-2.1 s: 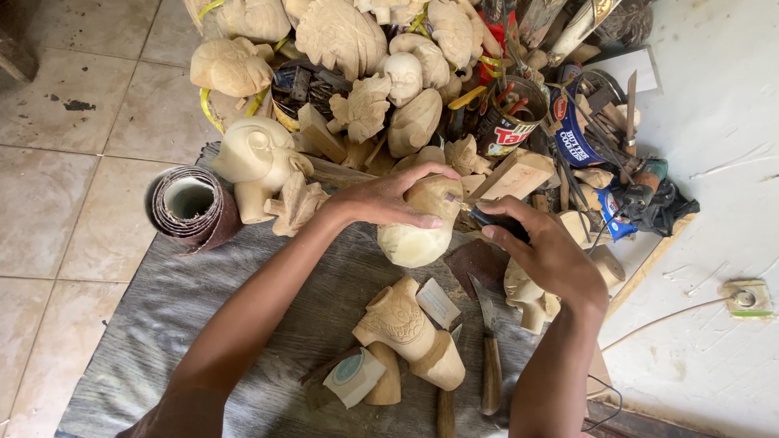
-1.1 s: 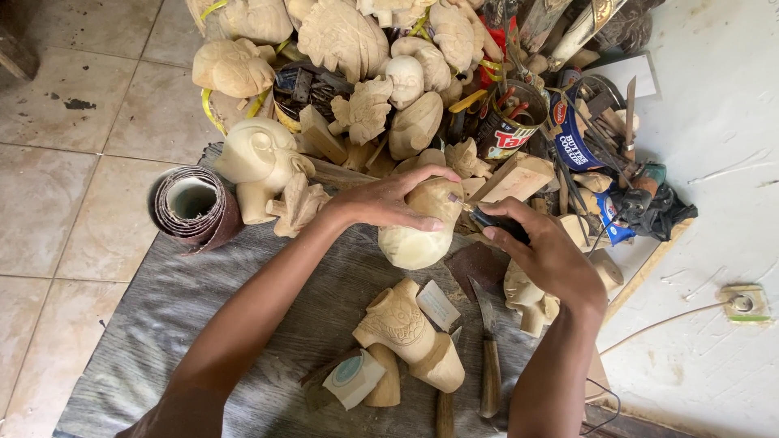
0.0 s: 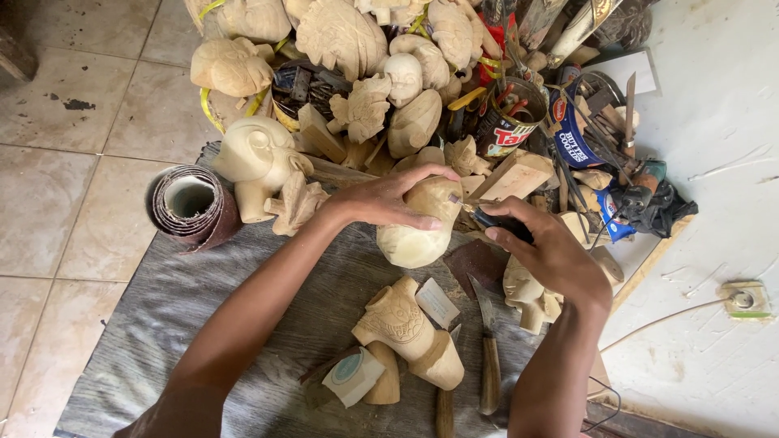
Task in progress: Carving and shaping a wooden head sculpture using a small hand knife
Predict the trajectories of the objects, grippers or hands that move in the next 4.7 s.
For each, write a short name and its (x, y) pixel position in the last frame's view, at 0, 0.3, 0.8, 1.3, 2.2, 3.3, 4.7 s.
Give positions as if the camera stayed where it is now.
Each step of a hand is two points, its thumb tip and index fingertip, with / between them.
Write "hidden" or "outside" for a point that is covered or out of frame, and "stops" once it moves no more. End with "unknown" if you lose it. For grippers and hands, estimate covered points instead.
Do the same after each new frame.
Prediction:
black handheld rotary carving tool: (499, 221) (496, 221) (493, 212) (480, 217) (476, 216) (485, 211) (483, 215)
left hand: (437, 230)/(455, 179) (436, 226)/(456, 176) (444, 234)/(449, 170) (438, 231)/(439, 166) stops
right hand: (494, 229)/(483, 216) (488, 229)/(475, 211) (490, 217)/(483, 200) (479, 227)/(470, 200) (474, 227)/(465, 208) (483, 223)/(478, 203) (476, 237)/(472, 204)

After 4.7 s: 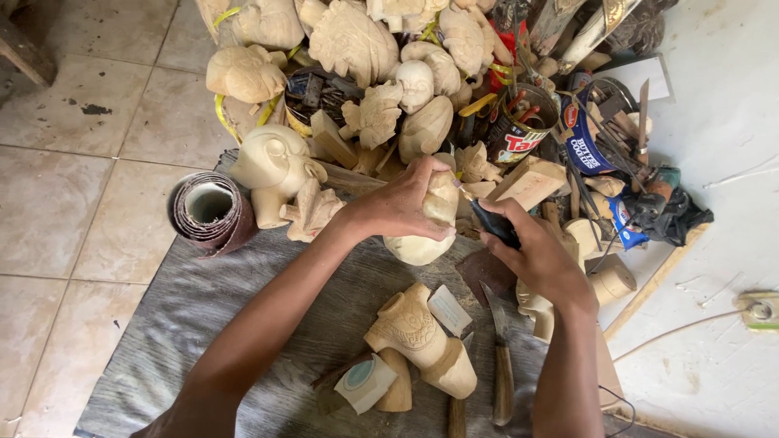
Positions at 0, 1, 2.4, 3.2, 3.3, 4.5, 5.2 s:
black handheld rotary carving tool: (493, 220) (484, 230) (486, 232) (487, 232) (487, 232) (484, 237) (491, 231)

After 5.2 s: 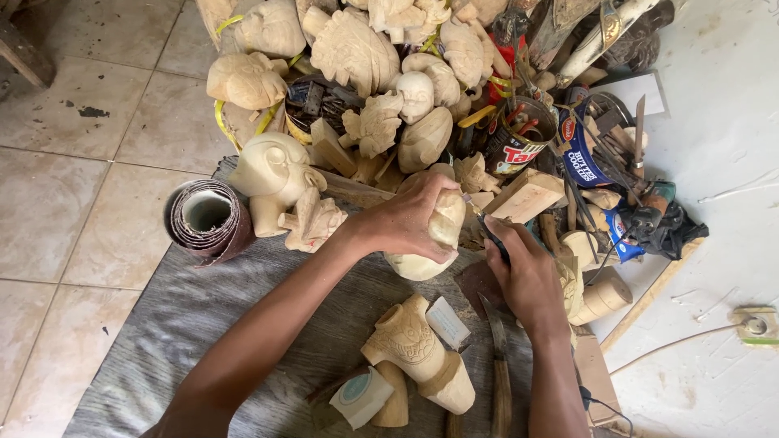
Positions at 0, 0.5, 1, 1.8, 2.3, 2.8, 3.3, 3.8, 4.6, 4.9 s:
black handheld rotary carving tool: (495, 241) (494, 240) (493, 244) (497, 245) (497, 245) (496, 255) (487, 256) (490, 255) (487, 257) (495, 254)
right hand: (488, 243)/(486, 220) (484, 241)/(481, 221) (487, 245)/(481, 220) (488, 245)/(485, 224) (490, 247)/(488, 226) (484, 263)/(482, 227) (479, 263)/(476, 236) (481, 259)/(476, 232) (478, 265)/(471, 238) (485, 262)/(480, 233)

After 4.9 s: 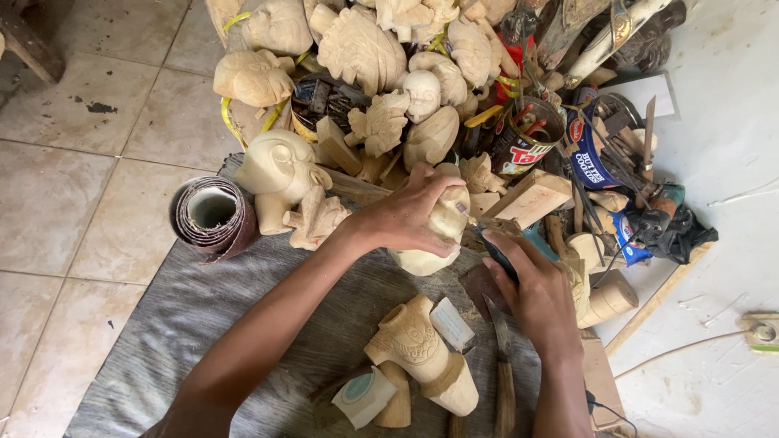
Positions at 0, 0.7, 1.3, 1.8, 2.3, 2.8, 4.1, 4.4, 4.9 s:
pale wooden head sculpture: (432, 230) (432, 231) (433, 231) (433, 232) (444, 241) (446, 244) (430, 231) stops
left hand: (450, 253)/(458, 181) (449, 259)/(460, 183) (448, 262)/(459, 185) (453, 257)/(462, 183) (467, 273)/(476, 191) (470, 280)/(480, 191) (444, 257)/(459, 183) (436, 259)/(459, 184) (439, 262)/(456, 181)
right hand: (488, 262)/(484, 233) (491, 263)/(487, 237) (489, 258)/(487, 230) (492, 256)/(488, 228) (500, 269)/(502, 234) (495, 279)/(495, 241) (491, 270)/(485, 243) (488, 270)/(482, 242) (484, 264)/(482, 237)

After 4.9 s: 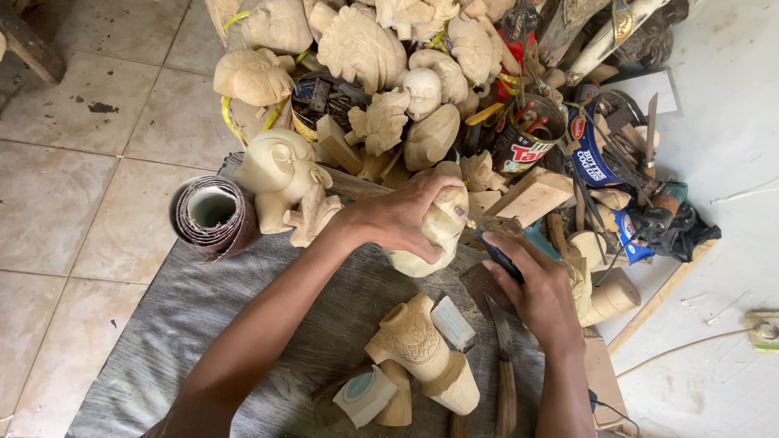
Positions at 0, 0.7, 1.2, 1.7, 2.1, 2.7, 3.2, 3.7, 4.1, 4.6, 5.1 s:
pale wooden head sculpture: (428, 231) (418, 238) (423, 253) (425, 255) (431, 238) stops
black handheld rotary carving tool: (500, 257) (497, 246) (505, 249) (526, 236) (502, 257) (495, 258) (502, 257) stops
left hand: (439, 260)/(457, 179) (433, 269)/(451, 196) (423, 277)/(440, 220) (418, 290)/(448, 218) (439, 261)/(437, 201) (438, 248)/(441, 190) (441, 252)/(441, 195) stops
right hand: (485, 262)/(483, 235) (492, 251)/(491, 228) (500, 256)/(494, 232) (524, 243)/(527, 217) (496, 268)/(495, 233) (491, 270)/(484, 238) (494, 264)/(489, 235) stops

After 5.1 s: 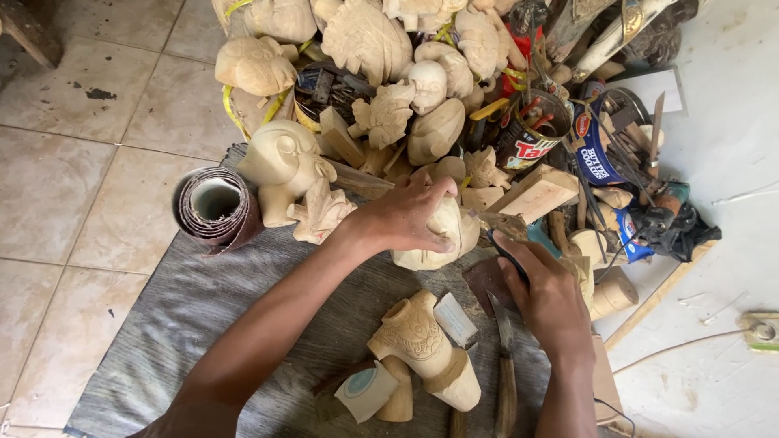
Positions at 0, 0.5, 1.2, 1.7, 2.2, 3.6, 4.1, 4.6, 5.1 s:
left hand: (443, 253)/(448, 195) (443, 252)/(445, 196) (446, 238)/(441, 189) stops

